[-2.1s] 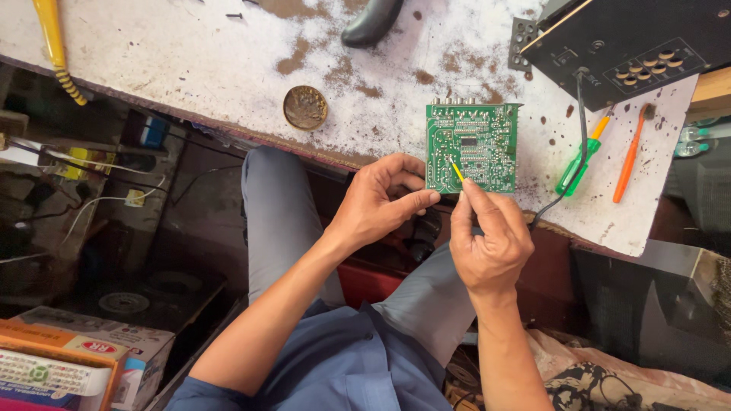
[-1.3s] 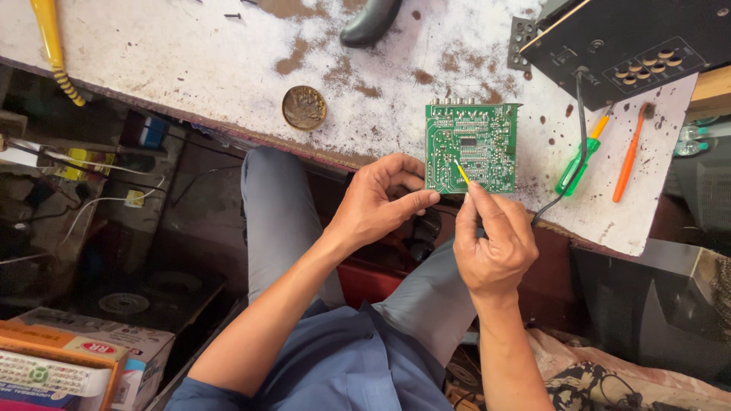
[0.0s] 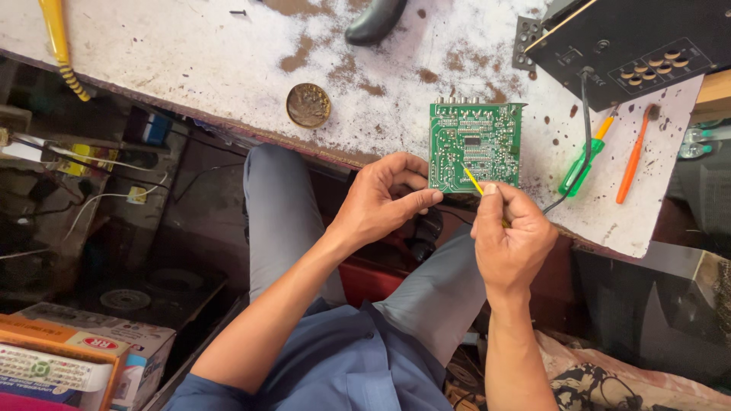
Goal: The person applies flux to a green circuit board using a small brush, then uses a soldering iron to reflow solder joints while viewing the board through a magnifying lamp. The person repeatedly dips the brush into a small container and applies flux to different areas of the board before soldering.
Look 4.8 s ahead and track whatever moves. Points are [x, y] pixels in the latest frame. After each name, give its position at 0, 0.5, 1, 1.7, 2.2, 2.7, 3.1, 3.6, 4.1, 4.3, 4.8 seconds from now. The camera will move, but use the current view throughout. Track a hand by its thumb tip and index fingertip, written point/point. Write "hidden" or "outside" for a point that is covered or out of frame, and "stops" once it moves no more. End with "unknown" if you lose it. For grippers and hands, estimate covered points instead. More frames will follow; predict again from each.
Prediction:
thin yellow applicator tool: [482, 193] [485, 192] [507, 190] [333, 122] [324, 119] [351, 129] [340, 123] [387, 144] [497, 190] [481, 193] [486, 194]
left hand: [437, 196]/[430, 177] [436, 194]/[429, 179] [365, 161]/[343, 144] [324, 132]/[281, 101] [319, 130]/[279, 101] [321, 130]/[281, 101] [322, 129]/[282, 102] [322, 130]/[281, 105] [325, 126]/[279, 93] [334, 127]/[264, 84] [426, 197]/[409, 152]
right hand: [490, 188]/[479, 184] [494, 190]/[488, 181] [502, 193]/[506, 177] [343, 145]/[334, 120] [332, 140]/[326, 117] [357, 134]/[352, 116] [350, 145]/[338, 120] [397, 152]/[389, 137] [498, 193]/[504, 182] [482, 199]/[488, 185] [484, 196]/[489, 181]

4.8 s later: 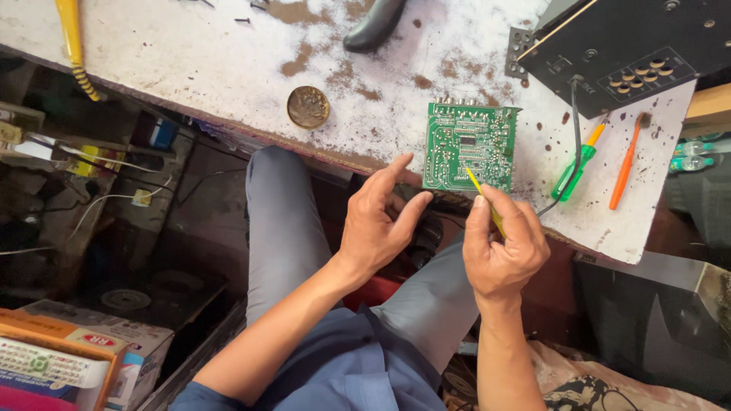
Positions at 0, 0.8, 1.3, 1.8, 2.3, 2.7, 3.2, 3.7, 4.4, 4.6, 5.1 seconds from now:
thin yellow applicator tool: [483, 198] [471, 186] [466, 181] [465, 180] [473, 192] [470, 191] [464, 190] [461, 188] [455, 190] stops
left hand: [425, 199]/[410, 156] [435, 198]/[422, 155] stops
right hand: [481, 199]/[486, 186] [472, 195]/[477, 182] [467, 192]/[473, 178] [467, 191]/[471, 177] [479, 191]/[477, 182] [477, 191]/[471, 184] [466, 192]/[472, 181] [459, 192]/[468, 180] [451, 195]/[458, 183] [450, 200]/[454, 188] [452, 201]/[453, 189]

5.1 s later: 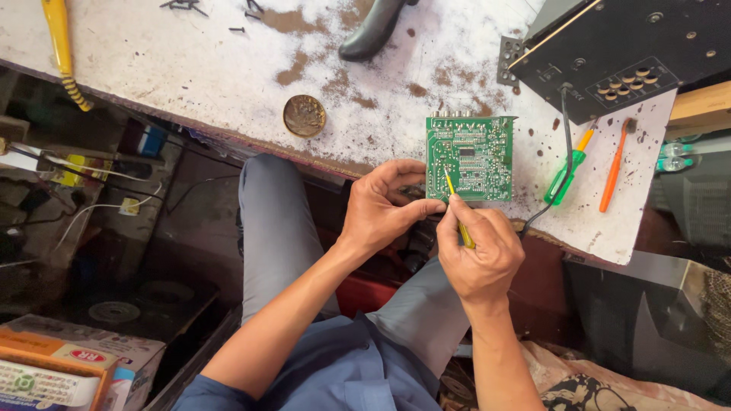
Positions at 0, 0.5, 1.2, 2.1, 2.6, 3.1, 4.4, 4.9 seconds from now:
thin yellow applicator tool: [455, 196] [458, 196] [454, 193] [456, 195] [486, 187] [354, 140] [498, 199] [466, 205]
small round flux tin: [304, 115] [304, 115] [304, 115] [304, 115] [304, 115] [321, 119] [311, 119] [311, 119]
left hand: [435, 204]/[423, 167] [434, 200]/[423, 165] [434, 202]/[422, 167] [436, 203]/[424, 167] [434, 211]/[409, 158] [335, 142]/[294, 105] [340, 148]/[293, 117] [450, 213]/[433, 160]
right hand: [452, 207]/[454, 195] [456, 209]/[456, 195] [452, 203]/[454, 190] [465, 194]/[456, 193] [486, 192]/[489, 183] [362, 154]/[360, 138] [493, 205]/[506, 187] [463, 210]/[472, 202]

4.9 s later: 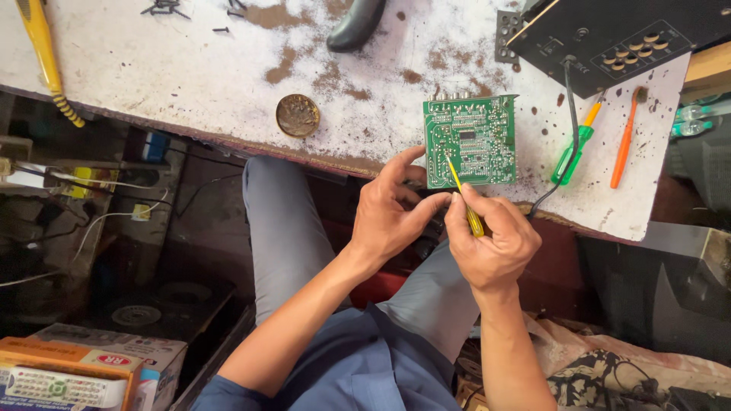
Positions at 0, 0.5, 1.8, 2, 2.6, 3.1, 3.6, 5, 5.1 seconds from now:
thin yellow applicator tool: [461, 191] [462, 189] [453, 182] [452, 181] [455, 179] [454, 177] [454, 174] [481, 155] [481, 150]
left hand: [445, 199]/[423, 146] [442, 196]/[426, 156] [436, 189]/[425, 157] stops
right hand: [459, 195]/[467, 187] [459, 194]/[467, 187] [450, 184]/[457, 176] [451, 183]/[457, 175] [457, 181]/[459, 175] [458, 176]/[454, 174] [460, 174]/[458, 167] [479, 160]/[487, 149] [482, 155]/[488, 144]

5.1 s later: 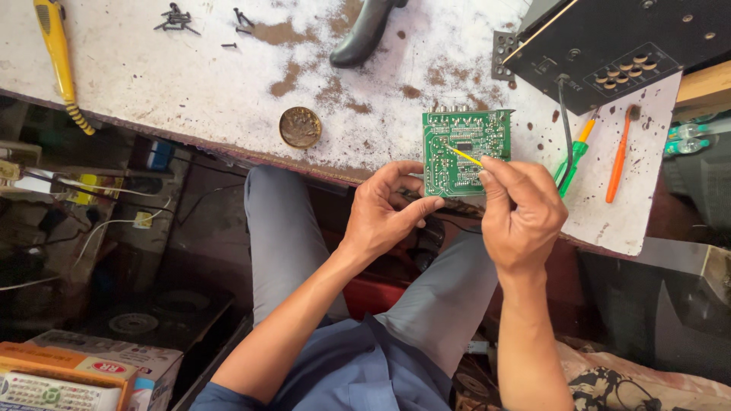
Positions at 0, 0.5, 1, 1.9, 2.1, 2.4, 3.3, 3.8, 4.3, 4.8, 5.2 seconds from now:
thin yellow applicator tool: [482, 166] [479, 162] [483, 158] [486, 155] [476, 156] [478, 154] [488, 158] [462, 178] [456, 179] [453, 179] [459, 176]
right hand: [484, 170]/[489, 159] [483, 164]/[485, 152] [487, 158]/[487, 147] [502, 165]/[488, 154] [493, 165]/[482, 155] [494, 163]/[485, 153] [489, 163]/[499, 150] [462, 179]/[470, 172] [456, 180]/[462, 175] [451, 180]/[458, 175] [457, 178]/[465, 172]

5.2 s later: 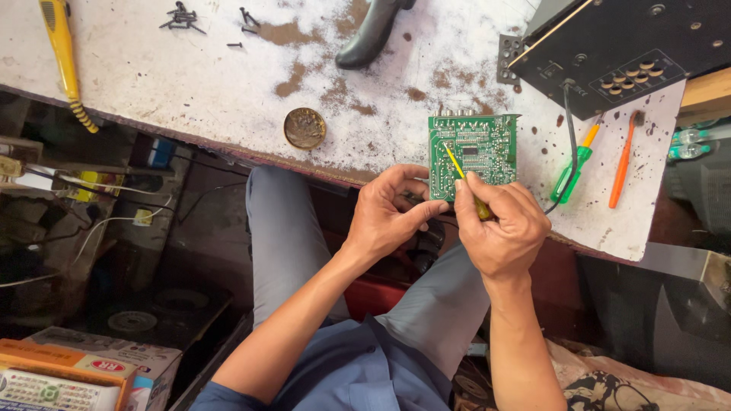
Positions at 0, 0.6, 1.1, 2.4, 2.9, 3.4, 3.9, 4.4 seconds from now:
thin yellow applicator tool: [465, 179] [463, 174] [467, 178] [391, 167] [340, 161] [337, 161] [342, 163] [465, 170]
small round flux tin: [304, 128] [304, 128] [304, 128] [304, 128] [296, 140] [297, 140] [299, 140] [293, 139]
left hand: [442, 205]/[432, 176] [443, 206]/[433, 177] [443, 207]/[433, 179] [322, 162]/[268, 132] [322, 158]/[282, 135] [322, 156]/[281, 137] [324, 156]/[282, 137] [320, 154]/[268, 129]
right hand: [463, 181]/[471, 175] [470, 173]/[469, 175] [472, 177]/[477, 191] [393, 173]/[395, 160] [343, 169]/[344, 155] [338, 170]/[337, 155] [345, 172]/[344, 157] [471, 178]/[475, 161]

